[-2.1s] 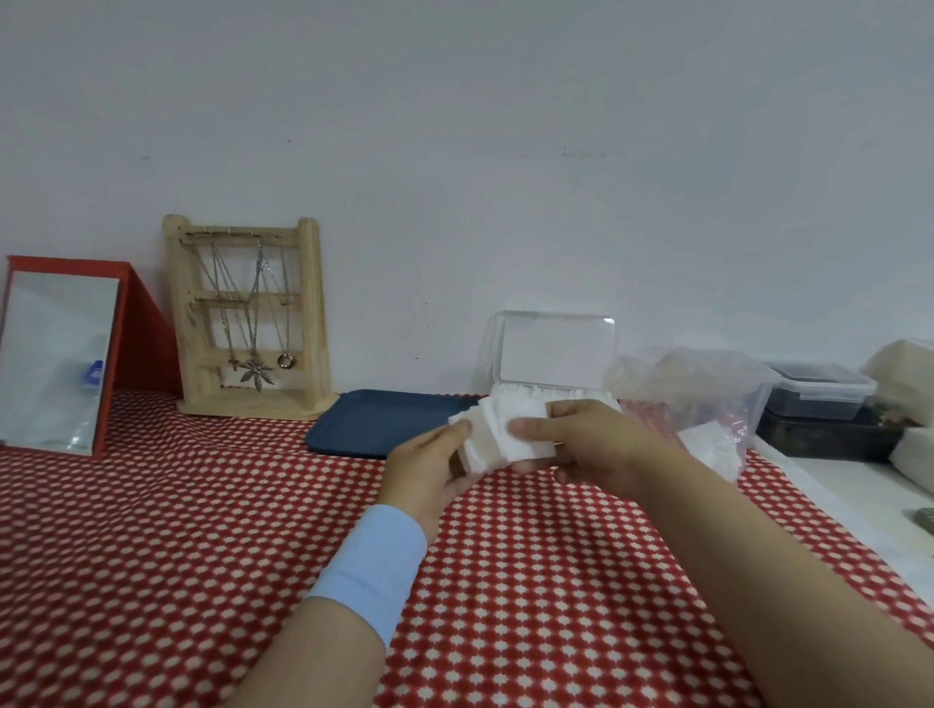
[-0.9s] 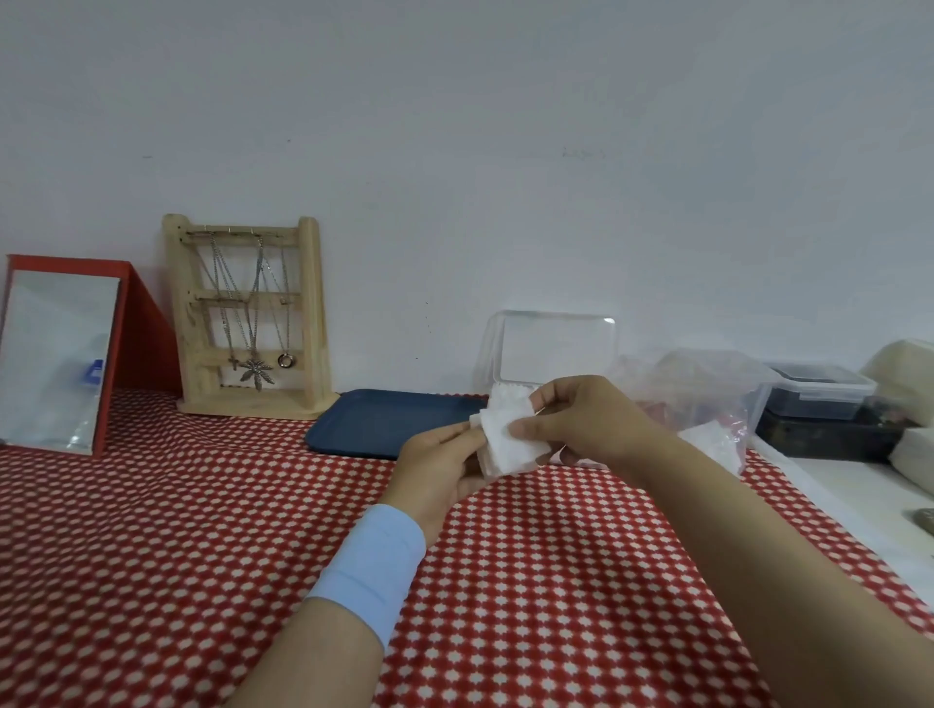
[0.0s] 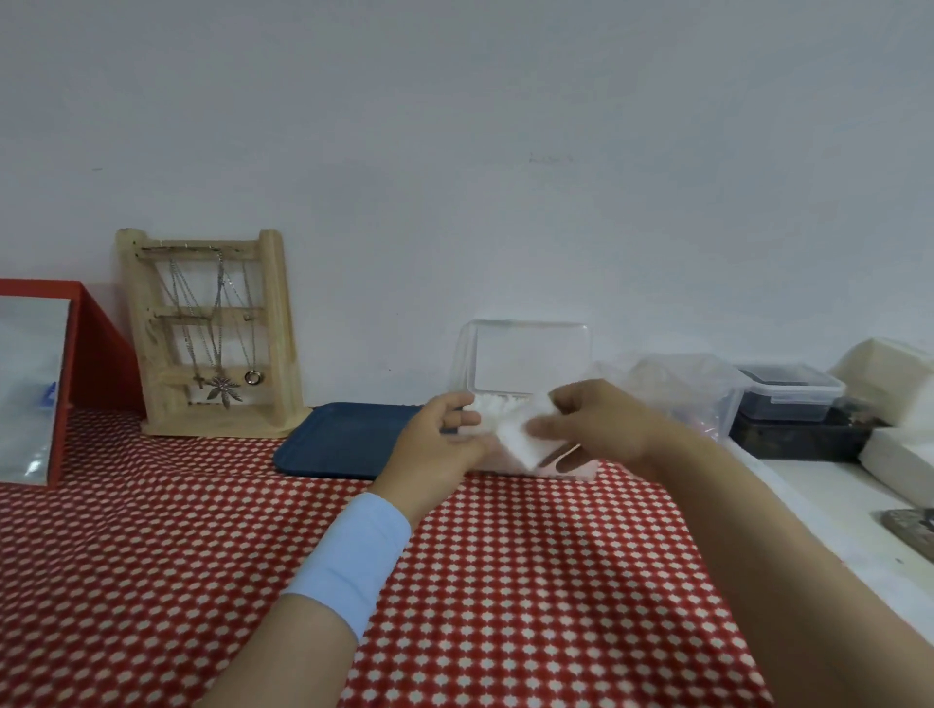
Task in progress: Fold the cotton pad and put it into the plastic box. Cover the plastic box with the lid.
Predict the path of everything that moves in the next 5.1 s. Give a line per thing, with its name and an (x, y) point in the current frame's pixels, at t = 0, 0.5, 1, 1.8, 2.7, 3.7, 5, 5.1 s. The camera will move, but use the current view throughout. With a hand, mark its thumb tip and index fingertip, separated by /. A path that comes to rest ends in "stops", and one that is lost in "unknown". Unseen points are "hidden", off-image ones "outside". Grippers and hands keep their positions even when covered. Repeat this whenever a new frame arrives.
stack of white cotton pads: (531, 431) (605, 366) (581, 412) (565, 419) hidden hidden hidden hidden
hinged plastic box lid: (528, 358) (528, 358) (528, 358) (528, 358) (528, 358) (528, 407) (535, 393) (535, 393)
left hand: (495, 434)/(475, 392) (589, 415)/(588, 438) (569, 431)/(548, 433) (544, 416)/(558, 407) (522, 409)/(515, 385) (529, 417)/(526, 395) (528, 412)/(530, 396) (528, 409)/(530, 395)
right hand: (529, 427)/(531, 434) (609, 358)/(610, 375) (582, 422)/(617, 424) (577, 401)/(585, 419) (539, 415)/(542, 393) (561, 435)/(547, 389) (586, 400)/(564, 398) (588, 403)/(562, 400)

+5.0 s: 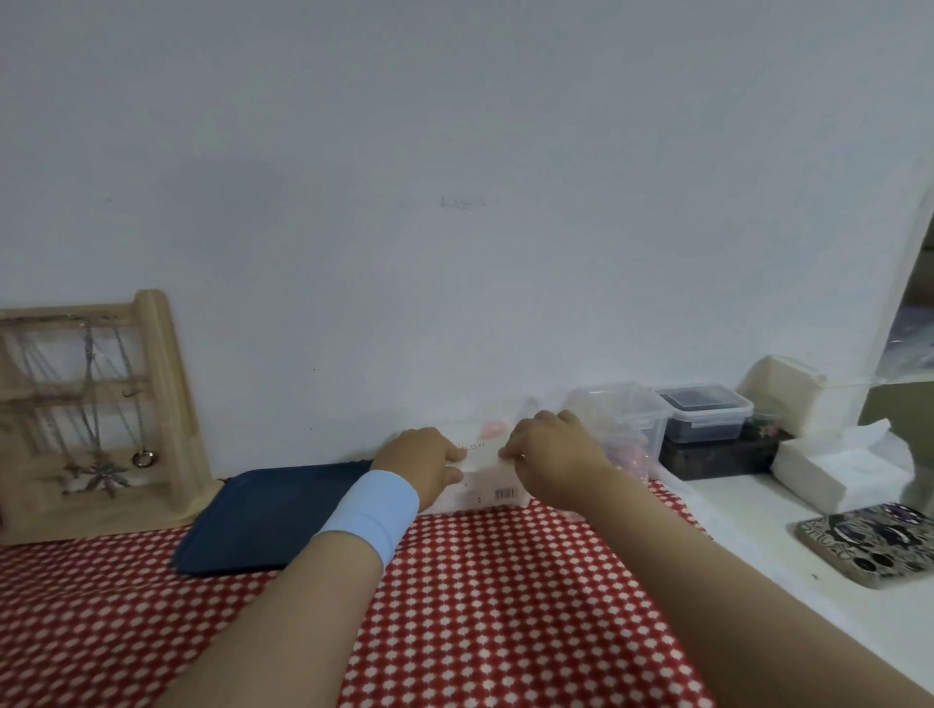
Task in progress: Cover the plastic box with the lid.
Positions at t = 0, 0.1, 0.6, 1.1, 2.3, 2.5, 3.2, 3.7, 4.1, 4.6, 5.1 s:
clear plastic bag with cotton pads: (610, 453) (610, 453) (590, 471) (477, 453) (352, 467) (357, 492) (362, 439) (370, 444) (322, 453) (287, 497) (286, 511)
left hand: (459, 467)/(462, 447) (459, 464)/(462, 446) (490, 432)/(483, 407) (437, 382)/(441, 386) (308, 438)/(315, 418) (307, 497)/(313, 451) (302, 418)/(317, 437) (301, 451)/(305, 442) (263, 466)/(269, 437) (250, 497)/(265, 467) (257, 499)/(268, 482)
right hand: (517, 448)/(495, 445) (519, 451)/(495, 448) (592, 405)/(586, 413) (489, 346)/(493, 337) (378, 477)/(383, 421) (395, 515)/(386, 444) (407, 418)/(402, 433) (411, 442)/(404, 429) (358, 468)/(373, 404) (326, 494)/(330, 477) (301, 514)/(309, 479)

